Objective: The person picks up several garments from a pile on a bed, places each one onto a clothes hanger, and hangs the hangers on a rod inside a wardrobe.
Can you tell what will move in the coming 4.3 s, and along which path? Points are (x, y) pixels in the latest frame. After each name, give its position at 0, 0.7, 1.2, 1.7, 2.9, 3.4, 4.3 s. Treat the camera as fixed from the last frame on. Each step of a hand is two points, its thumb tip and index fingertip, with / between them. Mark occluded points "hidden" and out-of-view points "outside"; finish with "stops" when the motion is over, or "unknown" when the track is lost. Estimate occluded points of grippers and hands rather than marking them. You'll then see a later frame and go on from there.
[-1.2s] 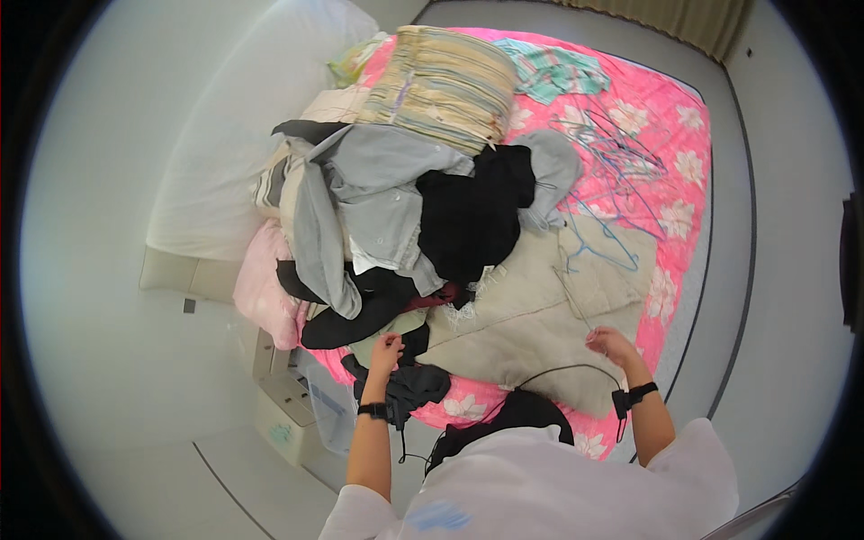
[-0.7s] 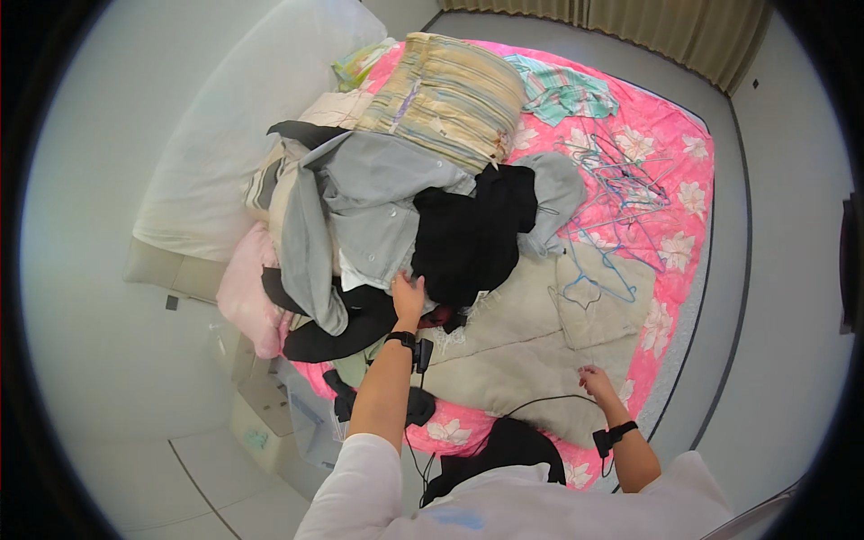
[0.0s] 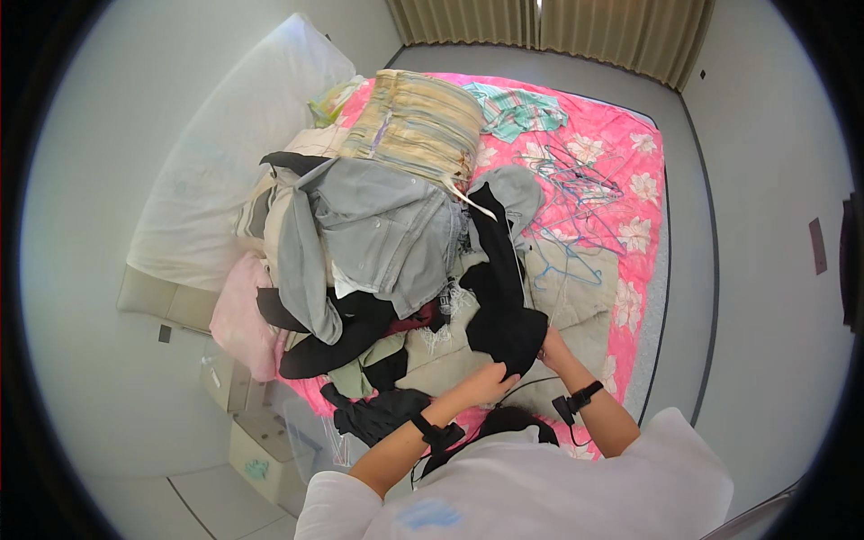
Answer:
black garment with white drawstring: (502, 304) (407, 335) (322, 281) (456, 351) (417, 387) (411, 416) (396, 392)
silver wire hanger: (531, 316) (502, 302) (458, 293) (367, 157) (440, 324) (442, 342) (502, 359)
left hand: (516, 378)/(500, 377) (355, 257)/(387, 243) (127, 131)/(158, 119) (447, 385)/(416, 345) (403, 385)/(405, 320) (358, 420)/(366, 387) (317, 360)/(323, 334)
right hand: (529, 324)/(528, 322) (482, 333)/(490, 330) (414, 338)/(421, 307) (377, 286)/(390, 263) (440, 388)/(450, 365) (453, 390)/(449, 376) (510, 395)/(504, 393)

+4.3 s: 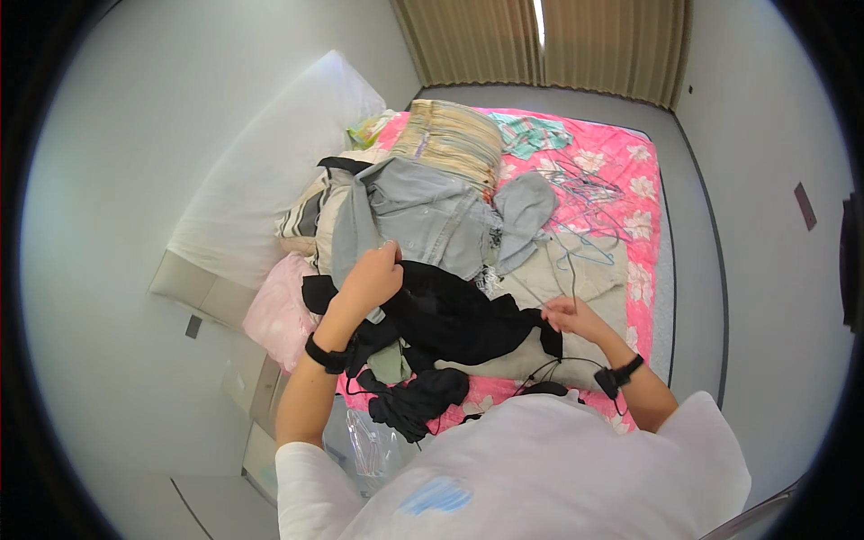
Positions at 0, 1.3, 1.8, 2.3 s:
black garment with white drawstring: (452, 317) (427, 302) (325, 398) (341, 516)
silver wire hanger: (540, 281) (470, 286) (354, 340) (284, 498)
left hand: (394, 267)/(399, 250) (380, 270)/(372, 261) (250, 370)/(243, 365) (258, 536)/(250, 536)
right hand: (550, 312)/(545, 314) (522, 320)/(508, 329) (415, 404)/(406, 370) (411, 443)/(384, 439)

